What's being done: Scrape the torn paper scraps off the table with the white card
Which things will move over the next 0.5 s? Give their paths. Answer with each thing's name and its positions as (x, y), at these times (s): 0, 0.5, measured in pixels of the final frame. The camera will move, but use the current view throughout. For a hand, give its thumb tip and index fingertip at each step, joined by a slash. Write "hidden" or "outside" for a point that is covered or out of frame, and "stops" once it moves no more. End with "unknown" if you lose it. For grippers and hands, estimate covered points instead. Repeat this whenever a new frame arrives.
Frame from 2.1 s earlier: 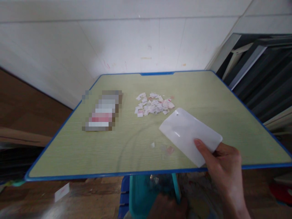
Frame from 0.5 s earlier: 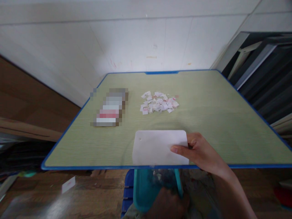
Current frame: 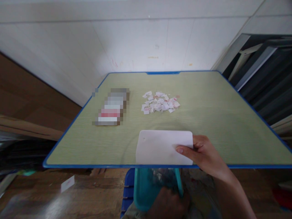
white plastic card: (165, 147) (169, 141)
right hand: (178, 148)/(174, 149) (180, 144)/(174, 143)

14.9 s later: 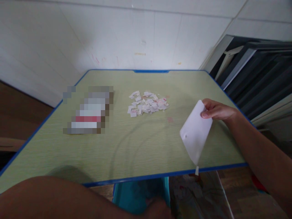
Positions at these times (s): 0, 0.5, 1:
white plastic card: (197, 132) (191, 106) (187, 103)
right hand: (200, 118)/(196, 122) (197, 100)/(195, 102) (194, 99)/(192, 100)

